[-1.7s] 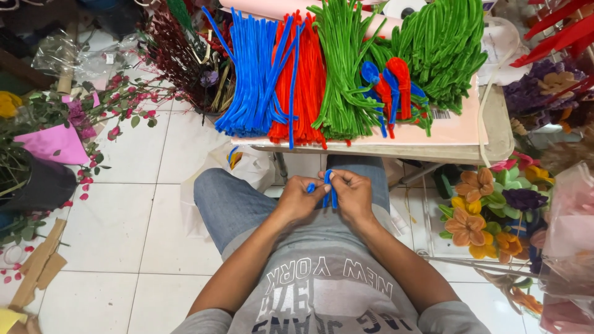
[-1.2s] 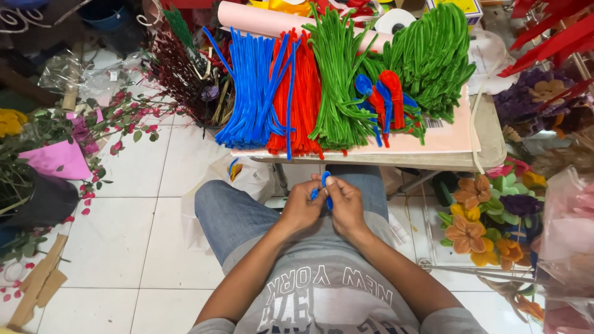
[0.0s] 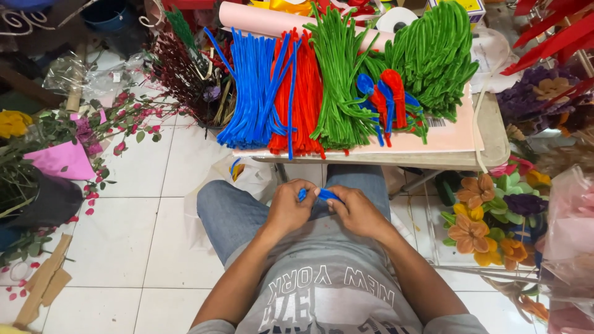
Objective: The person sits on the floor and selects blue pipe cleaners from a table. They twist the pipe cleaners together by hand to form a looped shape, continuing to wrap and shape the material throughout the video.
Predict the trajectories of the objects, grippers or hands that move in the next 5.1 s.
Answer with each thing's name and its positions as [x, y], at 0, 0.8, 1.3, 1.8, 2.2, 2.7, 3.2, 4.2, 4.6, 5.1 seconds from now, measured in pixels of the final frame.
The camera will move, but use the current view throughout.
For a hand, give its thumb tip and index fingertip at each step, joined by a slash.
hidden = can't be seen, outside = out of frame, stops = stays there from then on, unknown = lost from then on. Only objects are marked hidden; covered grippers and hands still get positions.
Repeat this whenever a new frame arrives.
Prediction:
folded blue pipe cleaner bundle: [320, 194] [311, 192] [323, 214] [319, 199] [297, 181] [299, 171] [292, 166] [313, 180] stops
long blue pipe cleaner: [291, 100] [291, 100] [291, 100] [291, 100] [291, 100] [304, 98] [292, 91] [346, 193] [361, 193] [367, 192]
left hand: [315, 193]/[316, 196] [314, 190]/[317, 194] [335, 209]/[325, 217] [324, 194]/[325, 198] [297, 173]/[300, 168] [294, 141]/[305, 150] [299, 149]/[301, 154] [325, 191]/[320, 171] [319, 194]/[316, 191] [311, 187]/[314, 189]
right hand: [330, 202]/[326, 203] [321, 191]/[319, 183] [340, 214]/[338, 217] [335, 204]/[332, 205] [325, 210]/[319, 192] [328, 209]/[321, 194] [331, 209]/[324, 196] [326, 204]/[330, 195] [337, 192]/[340, 189] [343, 186]/[345, 183]

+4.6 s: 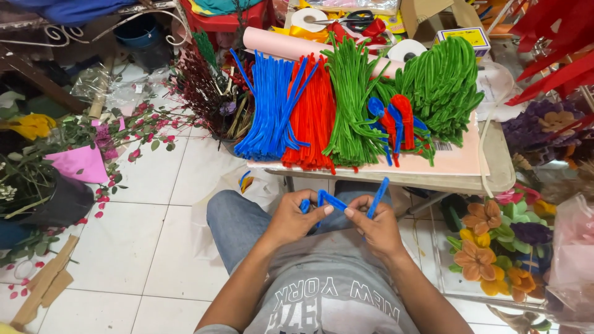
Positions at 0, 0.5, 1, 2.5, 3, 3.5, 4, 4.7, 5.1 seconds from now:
folded blue pipe cleaner bundle: [323, 198] [324, 196] [325, 196] [327, 213] [327, 223] [313, 198] [319, 195] [323, 200] [327, 200]
long blue pipe cleaner: [372, 211] [377, 210] [331, 196] [333, 201] [336, 208] [311, 237] [311, 232] [320, 226] [322, 224]
left hand: [329, 210]/[326, 207] [321, 204]/[324, 205] [325, 195]/[328, 195] [330, 212]/[332, 212] [332, 222]/[325, 233] [324, 184]/[338, 189] [334, 190]/[340, 183] [324, 198]/[324, 193] [322, 199]/[328, 190]
right hand: [346, 210]/[349, 207] [352, 204]/[354, 202] [328, 209]/[329, 223] [338, 208]/[339, 205] [340, 208]/[339, 206] [317, 230]/[317, 228] [320, 226]/[320, 224] [330, 225]/[329, 220] [328, 225]/[328, 220]

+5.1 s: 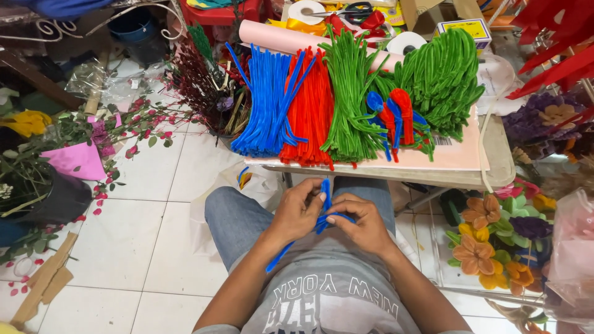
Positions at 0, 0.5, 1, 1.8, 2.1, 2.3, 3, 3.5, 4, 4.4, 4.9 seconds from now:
folded blue pipe cleaner bundle: [326, 197] [324, 195] [326, 192] [326, 194] [326, 197] [332, 202] [331, 200] [330, 198] [334, 208] stops
long blue pipe cleaner: [321, 221] [322, 219] [322, 216] [324, 224] [325, 223] [326, 220] [324, 215] [327, 198] [333, 191] stops
left hand: [321, 195]/[327, 186] [327, 193]/[321, 186] [332, 195]/[322, 195] [319, 200]/[327, 190] [316, 203]/[331, 186] [322, 195]/[330, 187] [322, 194]/[330, 187] [319, 184]/[322, 177] [331, 195]/[332, 192] [330, 197]/[321, 190] [333, 197]/[326, 205]
right hand: [328, 221]/[328, 217] [331, 219]/[330, 213] [331, 215]/[331, 211] [337, 222]/[330, 220] [338, 222]/[331, 220] [337, 221]/[330, 219] [334, 217]/[329, 215] [337, 204]/[336, 201] [343, 194]/[343, 195] [338, 197]/[338, 195] [342, 200]/[342, 197]

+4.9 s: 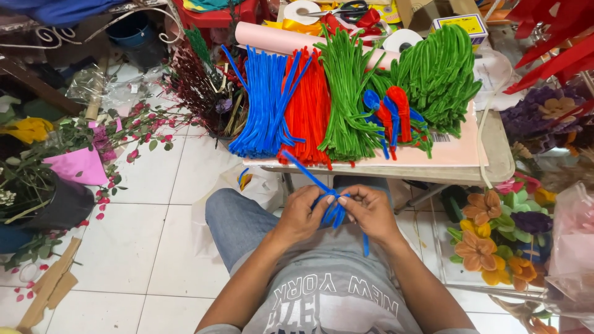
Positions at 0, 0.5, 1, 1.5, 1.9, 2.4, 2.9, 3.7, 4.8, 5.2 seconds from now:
folded blue pipe cleaner bundle: [334, 212] [335, 211] [335, 217] [333, 212] [328, 210] [320, 221] [327, 239] [329, 236] [353, 201] [357, 203]
long blue pipe cleaner: [333, 195] [333, 197] [332, 204] [332, 196] [328, 196] [331, 206] [342, 221] [345, 224] [364, 185] [388, 161]
left hand: [332, 197]/[325, 205] [330, 203]/[321, 215] [332, 208]/[318, 222] [332, 201]/[334, 197] [326, 198]/[326, 193] [328, 206]/[331, 203] [337, 225]/[331, 236] [337, 229]/[326, 240] [353, 203]/[352, 199] [356, 205]/[346, 219]
right hand: [341, 199]/[342, 196] [344, 204]/[345, 193] [338, 207]/[338, 200] [340, 203]/[337, 195] [340, 212]/[335, 195] [392, 209]/[376, 195] [350, 181]/[335, 175] [355, 179]/[342, 185] [376, 162]/[361, 160] [389, 161]/[376, 175]

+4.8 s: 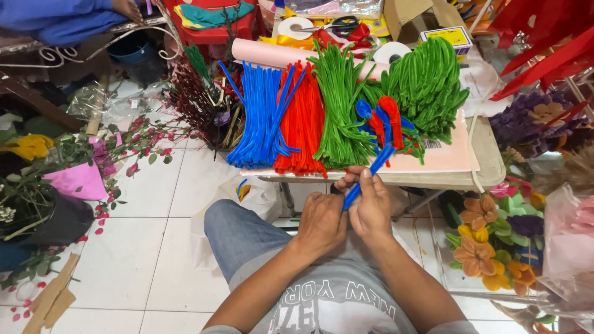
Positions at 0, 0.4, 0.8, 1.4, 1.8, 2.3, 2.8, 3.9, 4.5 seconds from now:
folded blue pipe cleaner bundle: [345, 208] [350, 210] [350, 215] [341, 202] [326, 207] [324, 210] [325, 209] [318, 209] [313, 205]
long blue pipe cleaner: [355, 192] [378, 169] [380, 167] [354, 191] [345, 193] [350, 195] [337, 197] [334, 207] [327, 189]
left hand: [345, 210]/[344, 206] [349, 212]/[340, 226] [349, 219]/[337, 233] [344, 207]/[344, 212] [335, 204]/[337, 209] [334, 209]/[340, 206] [329, 203]/[333, 201] [327, 212]/[334, 212] [325, 199]/[329, 196]
right hand: [367, 169]/[353, 168] [379, 169]/[367, 182] [383, 164]/[377, 180] [348, 193]/[339, 192] [339, 196]/[333, 192] [345, 196]/[339, 195] [341, 199]/[339, 200] [337, 203]/[337, 202] [387, 176]/[385, 169]

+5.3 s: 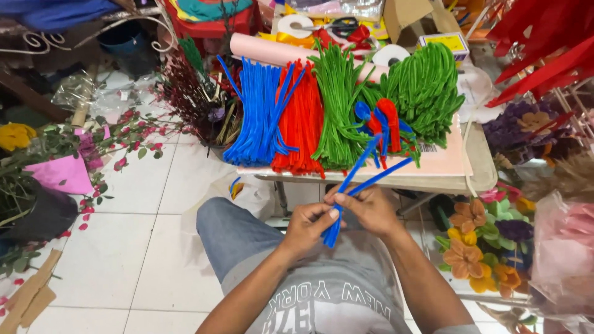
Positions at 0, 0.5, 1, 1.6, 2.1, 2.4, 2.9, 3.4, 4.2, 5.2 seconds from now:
folded blue pipe cleaner bundle: [332, 229] [322, 212] [333, 216] [340, 229] [337, 225] [336, 223] [334, 213] [338, 219] [341, 221] [329, 207]
long blue pipe cleaner: [340, 199] [318, 186] [345, 194] [344, 201] [341, 185] [340, 192] [336, 192] [338, 194] [341, 197] [328, 184]
left hand: [337, 213]/[340, 219] [320, 192]/[324, 190] [349, 213]/[350, 215] [350, 209]/[347, 212] [345, 205]/[346, 207] [340, 206]/[341, 201] [335, 208]/[333, 199] [330, 211]/[333, 208] [331, 213]/[336, 216] [329, 211]/[329, 211]
right hand: [338, 198]/[333, 200] [372, 177]/[360, 181] [340, 186]/[343, 199] [350, 197]/[342, 190] [337, 180]/[325, 190] [339, 184]/[332, 187] [335, 205]/[334, 196] [338, 206]/[334, 203] [335, 207]/[338, 210] [336, 207]/[336, 203]

